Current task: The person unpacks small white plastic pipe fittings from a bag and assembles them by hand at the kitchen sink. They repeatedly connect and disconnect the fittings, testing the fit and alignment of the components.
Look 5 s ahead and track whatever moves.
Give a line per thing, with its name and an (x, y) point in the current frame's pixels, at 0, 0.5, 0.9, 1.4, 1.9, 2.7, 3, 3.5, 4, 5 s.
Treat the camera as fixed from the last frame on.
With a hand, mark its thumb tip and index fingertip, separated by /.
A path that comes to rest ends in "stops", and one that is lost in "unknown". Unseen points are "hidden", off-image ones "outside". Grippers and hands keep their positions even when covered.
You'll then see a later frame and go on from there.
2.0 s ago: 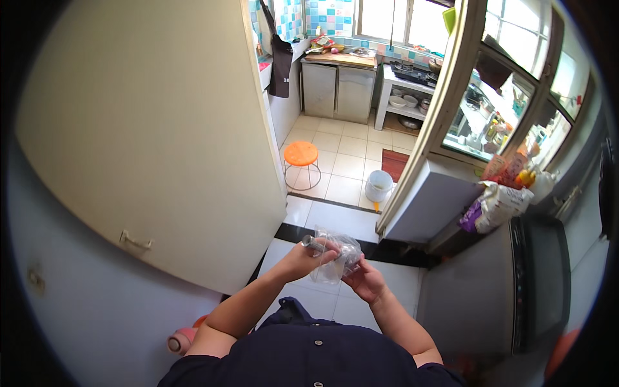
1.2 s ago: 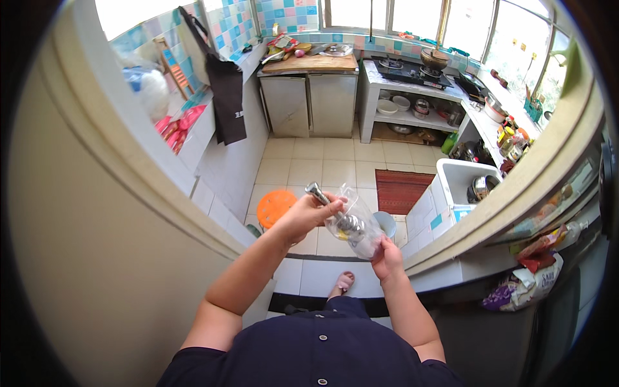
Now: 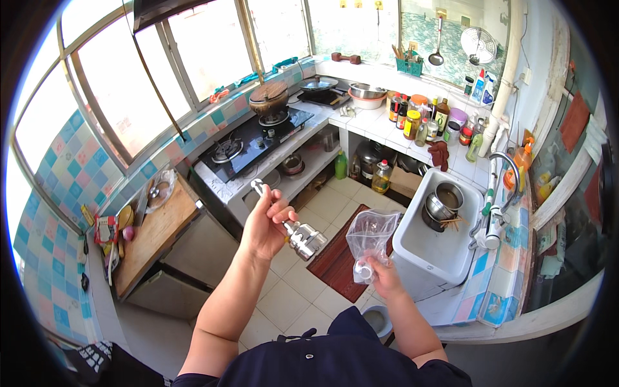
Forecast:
chrome faucet sprayer extension: (289, 226) (322, 141) (347, 117) (392, 122) (433, 128) (452, 146) (450, 147) (447, 145) (442, 151) (441, 156)
clear plastic bag: (370, 242) (376, 173) (392, 152) (422, 151) (452, 146) (459, 148) (457, 150) (456, 154) (454, 162) (455, 161)
white plastic pipe fitting: (363, 272) (365, 195) (377, 166) (411, 156) (447, 161) hidden hidden hidden hidden (457, 159)
left hand: (263, 187)/(275, 195) (301, 123)/(308, 126) (335, 103)/(339, 105) (404, 112)/(407, 118) (449, 121)/(451, 133) (462, 145)/(465, 150) (460, 147)/(462, 151) (458, 146)/(459, 151) (454, 153)/(453, 157) (453, 158)/(454, 160)
right hand: (370, 259)/(366, 253) (373, 184)/(370, 181) (386, 159)/(386, 158) (418, 155)/(420, 154) (441, 158)/(447, 157) (462, 153)/(468, 146) (460, 154)/(465, 149) (460, 157)/(461, 157) (456, 168)/(456, 169) (454, 158)/(460, 161)

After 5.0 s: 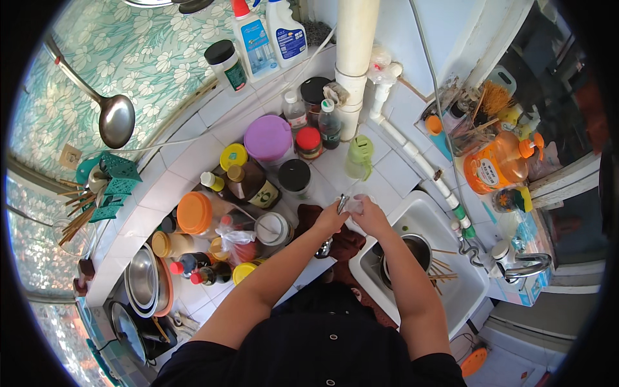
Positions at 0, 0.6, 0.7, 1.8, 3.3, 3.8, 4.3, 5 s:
chrome faucet sprayer extension: (331, 229) (342, 219) (343, 217) (457, 294) (480, 363) (482, 346) (479, 382) (486, 373)
clear plastic bag: (354, 210) (362, 198) (363, 198) (356, 226) stops
white plastic pipe fitting: (355, 206) (367, 198) (369, 197) (484, 290) (544, 331) (540, 329) (548, 333) (542, 347)
left hand: (349, 213)/(344, 202) (362, 203)/(357, 193) (359, 202)/(354, 193) (456, 299)/(451, 297) (518, 338)/(508, 348) (515, 332)/(509, 328) (519, 350)/(505, 371) (520, 349)/(506, 362)
right hand: (353, 214)/(358, 200) (362, 205)/(369, 192) (362, 206)/(368, 193) (484, 298)/(488, 271) (544, 343)/(558, 310) (543, 336)/(552, 314) (548, 340)/(560, 323) (544, 354)/(554, 333)

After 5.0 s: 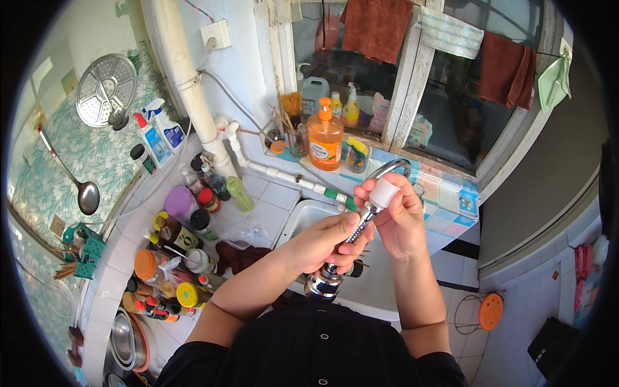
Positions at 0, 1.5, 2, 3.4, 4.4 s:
chrome faucet sprayer extension: (342, 253) (349, 229) (346, 239) (344, 221) (338, 230)
white plastic pipe fitting: (383, 193) (381, 184) (380, 181) (374, 177) (377, 196)
left hand: (353, 212)/(369, 237) (360, 208)/(368, 215) (359, 206)/(371, 220) (364, 199)/(362, 205) (348, 222)/(352, 231)
right hand: (400, 197)/(385, 174) (383, 189)/(380, 157) (400, 188)/(382, 152) (382, 169)/(366, 175) (383, 184)/(369, 184)

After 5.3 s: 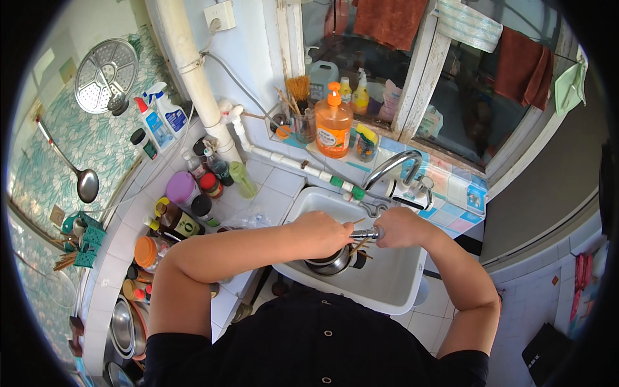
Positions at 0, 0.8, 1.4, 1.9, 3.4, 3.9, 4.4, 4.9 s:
chrome faucet sprayer extension: (346, 236) (339, 243) (334, 234) (335, 238) (346, 220) (330, 224) (302, 240) (294, 244)
white plastic pipe fitting: (379, 233) (369, 229) (362, 226) (362, 230) (359, 193) (316, 189) (293, 204) (283, 211)
left hand: (351, 241)/(336, 233) (348, 253)/(335, 249) (339, 242)/(329, 240) (349, 239)/(335, 240) (356, 206)/(354, 207) (326, 206)/(330, 212) (300, 220)/(308, 222) (238, 238)/(240, 237)
right hand: (384, 237)/(384, 231) (379, 245)/(381, 241) (367, 230)/(370, 226) (371, 231)/(371, 227) (393, 180)/(394, 157) (344, 235)/(348, 215) (299, 247)/(301, 232) (284, 245)/(287, 236)

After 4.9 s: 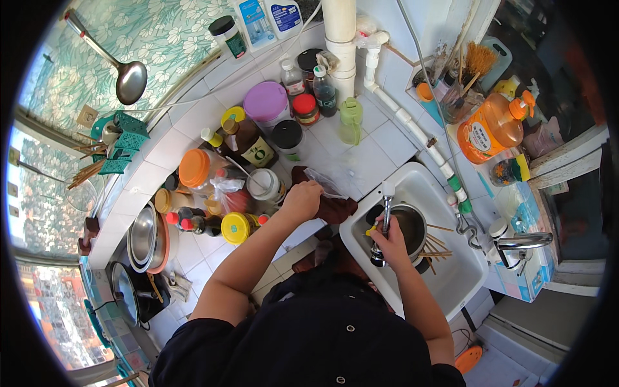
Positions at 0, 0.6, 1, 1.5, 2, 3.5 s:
chrome faucet sprayer extension: (382, 234) (370, 197) (377, 207) (376, 216) (374, 216) (360, 216)
clear plastic bag: (329, 180) (350, 171) (354, 168) (353, 170) (345, 168) (325, 143)
white plastic pipe fitting: (388, 190) (381, 154) (392, 165) (392, 177) (389, 175) (370, 173)
left hand: (319, 193)/(322, 192) (343, 176)/(344, 172) (343, 170)/(344, 170) (343, 165)/(347, 162) (338, 166)/(337, 165) (321, 157)/(325, 150)
right hand: (371, 230)/(379, 220) (361, 189)/(367, 185) (368, 200)/(374, 196) (367, 211)/(374, 207) (365, 209)/(371, 204) (348, 212)/(355, 207)

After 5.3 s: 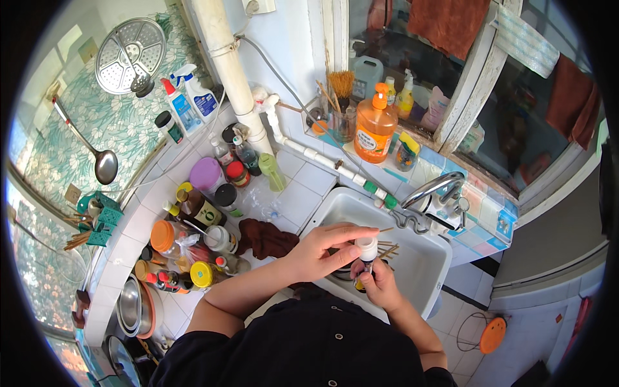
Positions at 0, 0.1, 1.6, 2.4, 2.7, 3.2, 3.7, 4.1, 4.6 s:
chrome faucet sprayer extension: (365, 272) (366, 272) (375, 251) (379, 236) (380, 234) (383, 230) (374, 228) (365, 227) (340, 235)
white plastic pipe fitting: (368, 248) (369, 248) (378, 212) (393, 214) (394, 211) (395, 208) (396, 210) (388, 211) (335, 196)
left hand: (355, 251)/(372, 233) (355, 255)/(373, 232) (384, 226)/(386, 232) (390, 227)/(384, 224) (391, 221)/(388, 216) (396, 218)/(394, 207) (396, 220)/(398, 202) (388, 221)/(387, 206) (343, 206)/(349, 203)
right hand: (357, 275)/(357, 270) (358, 276)/(358, 270) (368, 260)/(373, 238) (364, 240)/(363, 229) (367, 233)/(367, 223) (372, 233)/(375, 218) (377, 238)/(373, 231) (395, 231)/(395, 222) (347, 248)/(346, 235)

